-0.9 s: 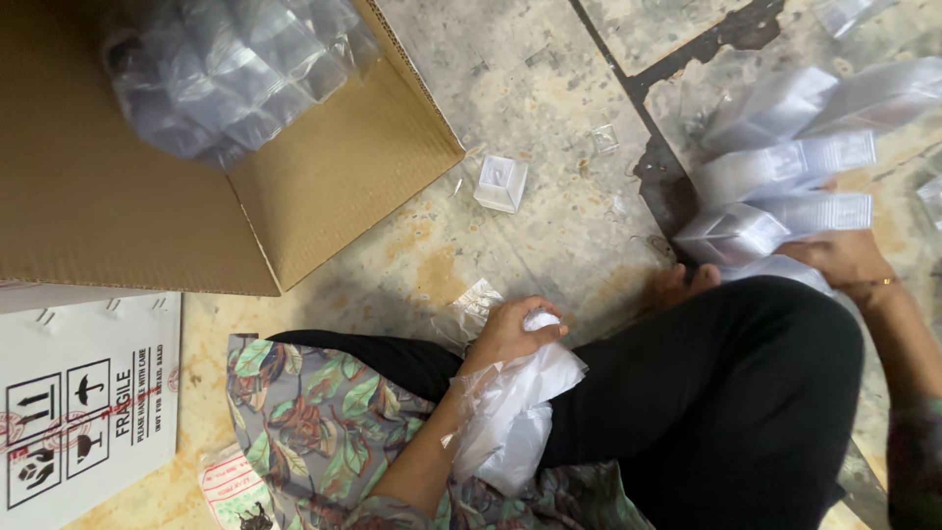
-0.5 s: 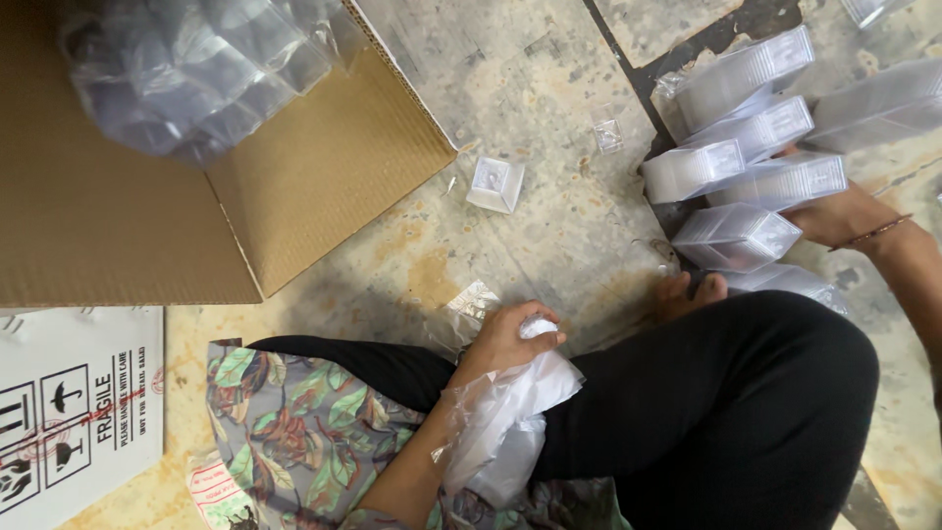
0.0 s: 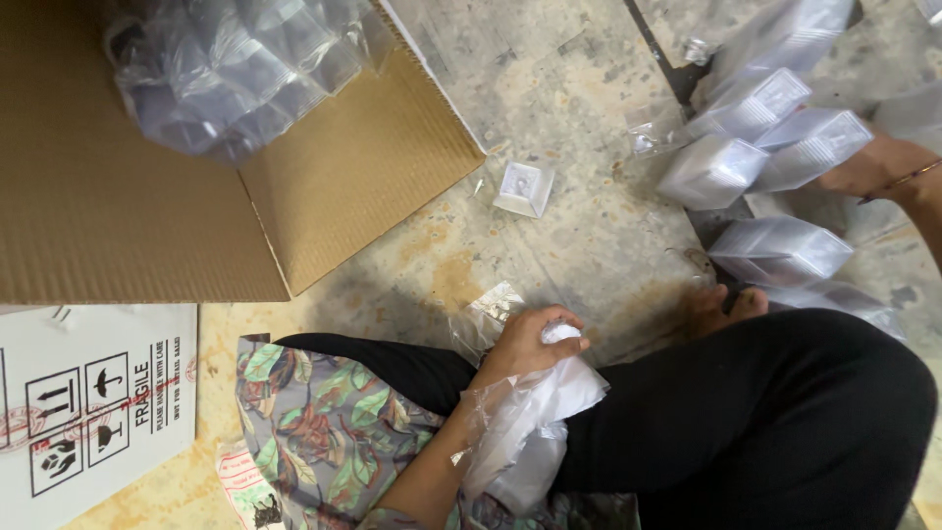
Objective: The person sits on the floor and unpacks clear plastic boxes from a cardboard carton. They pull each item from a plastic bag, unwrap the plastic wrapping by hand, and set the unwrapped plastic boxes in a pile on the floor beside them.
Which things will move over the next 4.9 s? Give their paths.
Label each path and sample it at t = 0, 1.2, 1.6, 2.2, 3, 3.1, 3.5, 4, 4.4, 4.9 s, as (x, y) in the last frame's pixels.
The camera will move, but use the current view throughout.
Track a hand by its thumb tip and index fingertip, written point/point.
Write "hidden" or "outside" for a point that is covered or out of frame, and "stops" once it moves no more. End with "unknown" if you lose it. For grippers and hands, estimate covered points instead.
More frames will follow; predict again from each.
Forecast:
bunch of three clear plastic box stacks: (758, 143) (505, 289) stops
pair of clear plastic box stacks: (799, 275) (799, 275) (773, 224) (742, 239) (671, 240) (659, 244) (578, 263) (537, 257) (522, 256) (522, 256)
stack of clear plastic boxes: (773, 44) (773, 44) (773, 44) (773, 44) (773, 44) (773, 44) (773, 44) (773, 44) (747, 41) (669, 186)
bundle of clear plastic bags: (527, 421) (550, 410) (545, 409) (554, 386) (549, 430) (557, 434) (575, 444) (580, 442) (581, 433) (581, 433)
left hand: (584, 346)/(575, 325) (601, 338)/(590, 315) (597, 335)/(587, 315) (597, 349)/(588, 321) (607, 362)/(601, 340) (612, 368)/(609, 347) (623, 370)/(600, 385) (636, 364)/(626, 311) (648, 353)/(631, 338) (655, 350)/(625, 341)
right hand: (786, 168)/(767, 137) (830, 242)/(840, 197) (794, 269)/(765, 195) (755, 275)/(722, 166) (712, 249)/(686, 204) (700, 251)/(659, 197) (636, 267)/(571, 189) (603, 246)/(560, 185) (747, 76)/(763, 25) (692, 194)/(692, 147)

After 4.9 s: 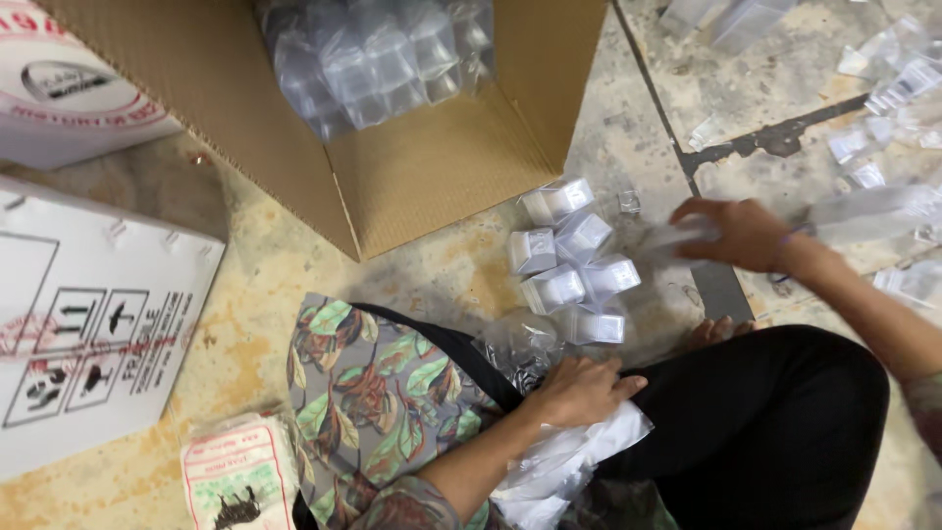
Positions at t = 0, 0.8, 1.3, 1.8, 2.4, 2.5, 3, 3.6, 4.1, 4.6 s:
stack of clear plastic boxes: (677, 238) (638, 270) stops
stack of clear plastic boxes: (871, 213) (862, 205) (713, 243) (695, 280) (665, 302) stops
bundle of clear plastic bags: (567, 459) (545, 485) (545, 474) (540, 477) (538, 500) (540, 498) (562, 446) (570, 475) (591, 500) (532, 490)
left hand: (643, 381)/(609, 377) (618, 431)/(604, 377) (618, 416)/(608, 375) (607, 403)/(593, 370) (610, 427)/(598, 392) (611, 418)/(602, 385) (560, 338)/(596, 317) (606, 416)/(622, 347) (605, 440)/(609, 396) (544, 389)/(536, 360)
right hand: (676, 258)/(675, 225) (843, 209)/(893, 156) (711, 256)/(727, 207) (738, 282)/(734, 242) (691, 241)/(651, 202) (691, 237)/(657, 200) (697, 354)/(690, 335) (622, 398)/(623, 370) (661, 446)/(667, 450) (649, 414)/(646, 407)

